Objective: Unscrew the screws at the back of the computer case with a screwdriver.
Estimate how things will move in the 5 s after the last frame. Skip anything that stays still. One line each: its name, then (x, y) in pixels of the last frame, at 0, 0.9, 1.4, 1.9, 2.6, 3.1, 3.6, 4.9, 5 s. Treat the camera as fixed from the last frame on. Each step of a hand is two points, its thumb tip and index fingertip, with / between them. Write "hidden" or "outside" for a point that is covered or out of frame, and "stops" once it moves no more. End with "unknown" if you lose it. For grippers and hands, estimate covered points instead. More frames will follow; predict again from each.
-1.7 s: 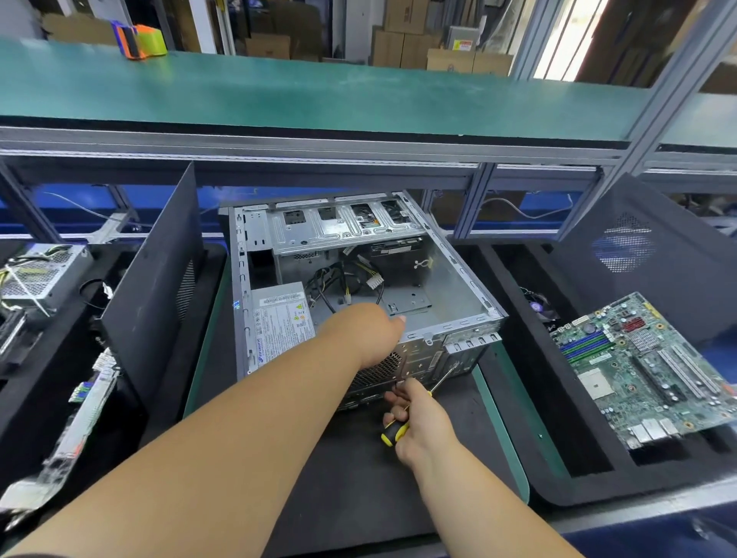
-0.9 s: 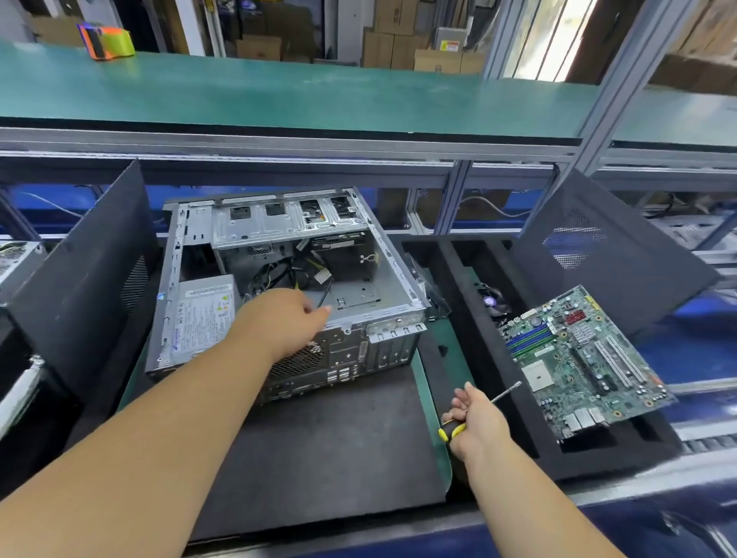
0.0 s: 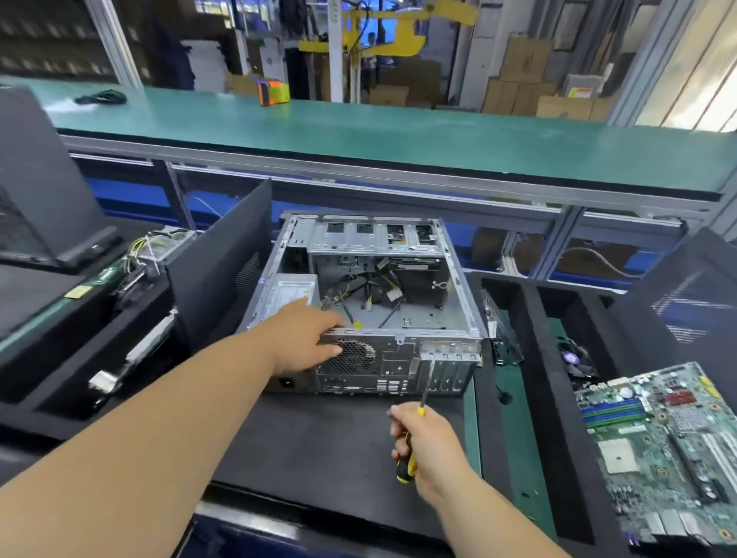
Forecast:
yellow and black screwdriver: (416, 431) (322, 426) (321, 424) (323, 424) (322, 429) (324, 433) stops
left hand: (340, 344)/(343, 329) (333, 339)/(334, 329) (332, 337)/(328, 331) (333, 338)/(328, 332) (333, 338)/(331, 329) (333, 337)/(329, 330) stops
right hand: (391, 414)/(393, 422) (319, 433)/(311, 419) (315, 424)/(309, 414) (319, 420)/(310, 412) (313, 415)/(308, 414) (318, 412)/(305, 417) (318, 416)/(295, 420) (311, 421)/(316, 415) (309, 421)/(314, 420)

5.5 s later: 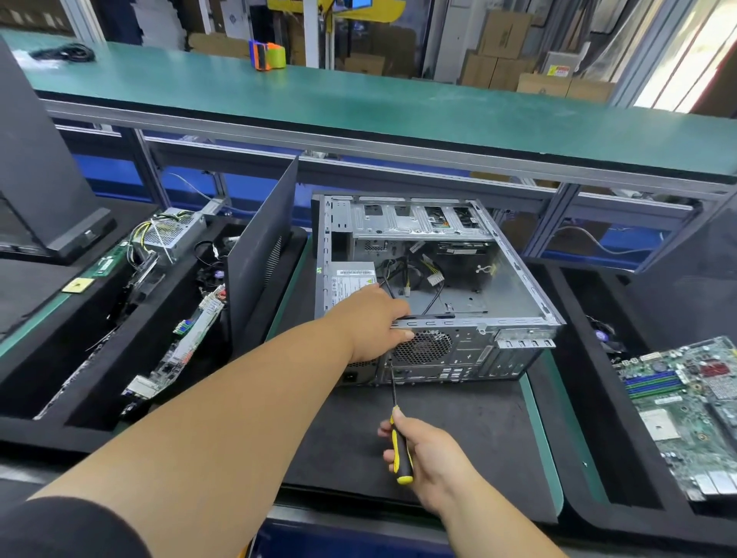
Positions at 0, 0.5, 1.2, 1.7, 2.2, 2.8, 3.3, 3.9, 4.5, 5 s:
yellow and black screwdriver: (398, 430) (404, 427) (404, 428) (398, 428) (397, 433) (402, 435) (401, 431) (411, 420) (470, 416) (456, 419)
left hand: (413, 332)/(399, 324) (413, 330)/(401, 321) (412, 330)/(400, 320) (412, 330)/(401, 320) (412, 330)/(401, 318) (412, 330)/(405, 317) (412, 330)/(405, 316) (412, 331)/(402, 320) (424, 336)/(408, 325) (433, 329)/(432, 303)
right hand: (389, 411)/(378, 429) (400, 409)/(388, 432) (404, 410)/(384, 431) (398, 410)/(377, 429) (387, 411)/(382, 430) (390, 411)/(386, 428) (399, 413)/(379, 426) (401, 401)/(395, 406) (454, 413)/(450, 408) (448, 413)/(442, 407)

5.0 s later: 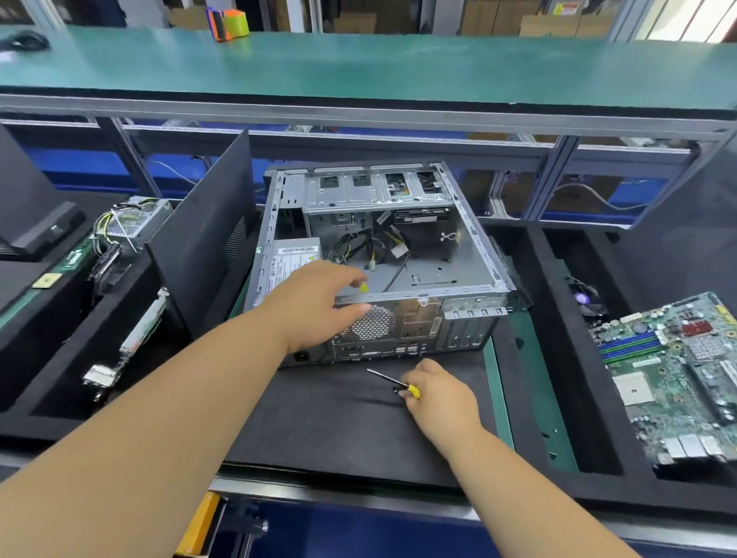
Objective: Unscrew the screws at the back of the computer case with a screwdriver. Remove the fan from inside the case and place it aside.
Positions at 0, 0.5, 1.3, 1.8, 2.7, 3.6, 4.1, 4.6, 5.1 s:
yellow and black screwdriver: (415, 392) (549, 391) (575, 249) (367, 220) (284, 276) (299, 242) stops
black cooling fan: hidden hidden hidden hidden (412, 299) (451, 291) (415, 238) (499, 165) (579, 211)
left hand: (366, 304)/(369, 277) (486, 315)/(495, 296) (526, 283)/(519, 274) (373, 243)/(364, 252) (306, 226)/(280, 208) (383, 254)/(378, 245) (401, 234)/(404, 214) (464, 160)/(469, 158) (537, 211)/(530, 220)
right hand: (403, 386)/(399, 381) (532, 382)/(525, 379) (557, 233)/(540, 245) (386, 201)/(383, 228) (414, 287)/(428, 283) (438, 292)/(434, 295) (418, 217)/(422, 221) (535, 147)/(478, 182) (630, 182)/(598, 212)

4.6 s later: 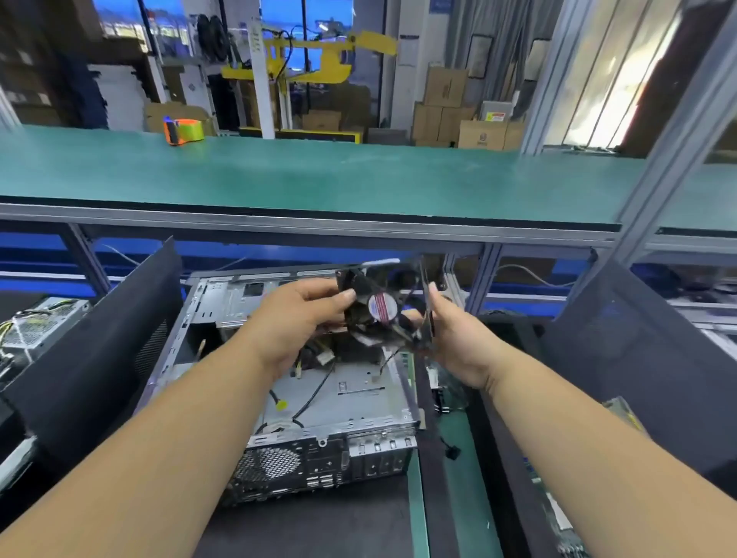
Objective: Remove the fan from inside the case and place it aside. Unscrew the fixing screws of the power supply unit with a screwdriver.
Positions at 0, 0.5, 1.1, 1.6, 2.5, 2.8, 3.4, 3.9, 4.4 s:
yellow and black screwdriver: (198, 352) (198, 352) (198, 352) (198, 352) (187, 376) (184, 384) (228, 380) (351, 406) (380, 413)
black cooling fan: (383, 306) (468, 345) (475, 411) (463, 420) (431, 430) (413, 435) hidden hidden hidden
left hand: (352, 299)/(360, 294) (436, 338)/(434, 343) (400, 345)/(403, 336) (372, 370)/(380, 362) (224, 371)/(216, 355) (186, 386)/(163, 378) (212, 413)/(189, 392) (217, 444)/(185, 377) (247, 449)/(214, 372)
right hand: (422, 283)/(375, 313) (508, 319)/(491, 339) (474, 396)/(491, 400) (468, 401)/(471, 401) (383, 353)/(389, 374) (287, 376)/(275, 381) (204, 379)/(217, 408) (308, 414)/(353, 423) (333, 427)/(387, 433)

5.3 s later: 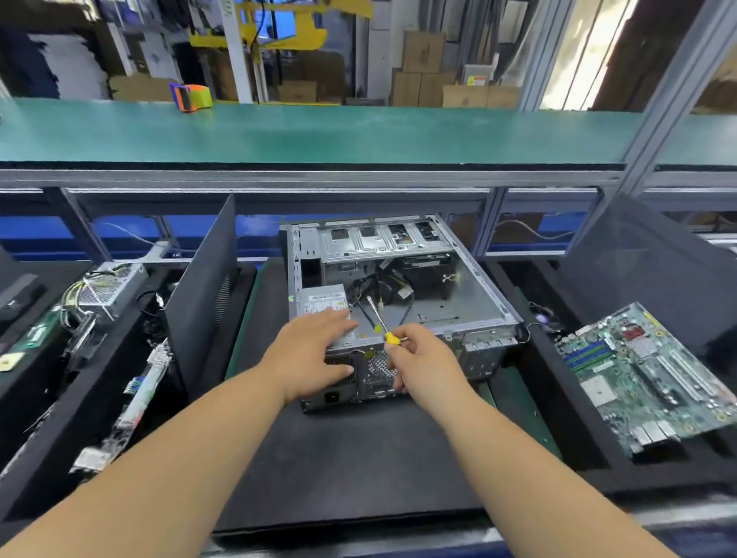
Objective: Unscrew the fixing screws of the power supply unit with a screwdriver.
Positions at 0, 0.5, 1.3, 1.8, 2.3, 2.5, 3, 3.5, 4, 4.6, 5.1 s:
yellow and black screwdriver: (391, 338) (383, 373) (380, 401) (374, 418) (368, 418) (364, 423) (361, 424) (373, 419) (372, 420) (373, 415) (368, 412)
left hand: (353, 365)/(358, 315) (357, 368)/(363, 324) (354, 361)/(364, 327) (345, 364)/(363, 326) (335, 367)/(364, 327) (334, 366)/(363, 327) (331, 336)/(344, 328) (367, 366)/(368, 373) (365, 366)/(368, 371) (358, 366)/(363, 365) (355, 363)/(360, 359)
right hand: (387, 344)/(384, 340) (384, 370)/(380, 375) (384, 396)/(377, 402) (370, 389)/(354, 413) (357, 396)/(350, 409) (346, 396)/(345, 408) (357, 392)/(345, 412) (350, 402)/(359, 415) (375, 399)/(348, 417) (364, 405)/(369, 408) (364, 405)/(368, 409)

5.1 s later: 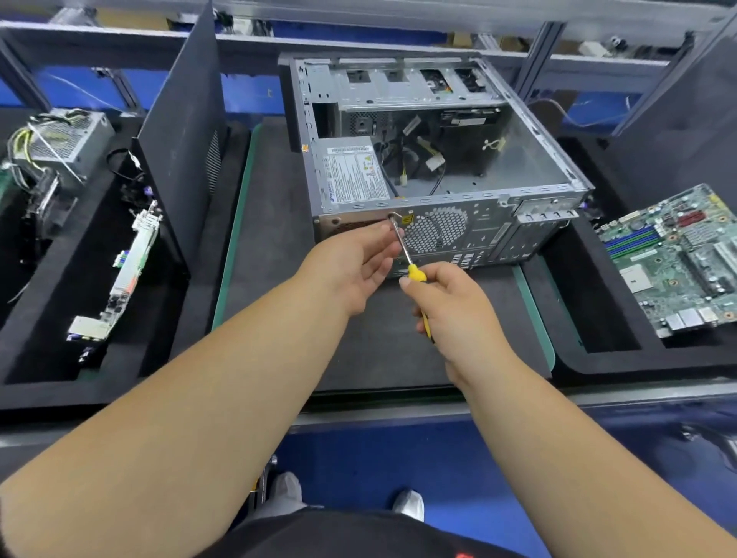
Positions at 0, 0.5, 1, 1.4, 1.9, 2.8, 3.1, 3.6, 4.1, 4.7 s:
yellow and black screwdriver: (417, 277) (413, 287) (413, 287) (411, 287) (409, 289) (412, 286) (410, 289) (409, 286) (414, 283) (444, 244)
left hand: (390, 228)/(396, 224) (392, 222)/(400, 222) (392, 224)/(401, 222) (397, 224)/(402, 223) (402, 228)/(404, 227) (411, 239)/(408, 248) (404, 241)/(408, 249) (397, 241)/(412, 240) (409, 238)/(408, 244) (371, 165)/(377, 155)
right hand: (402, 274)/(407, 280) (402, 278)/(397, 275) (411, 276)/(390, 275) (391, 280)/(399, 272) (413, 273)/(379, 288) (386, 274)/(394, 282) (409, 270)/(380, 292) (394, 271)/(393, 284) (388, 278)/(415, 283) (429, 242)/(427, 252)

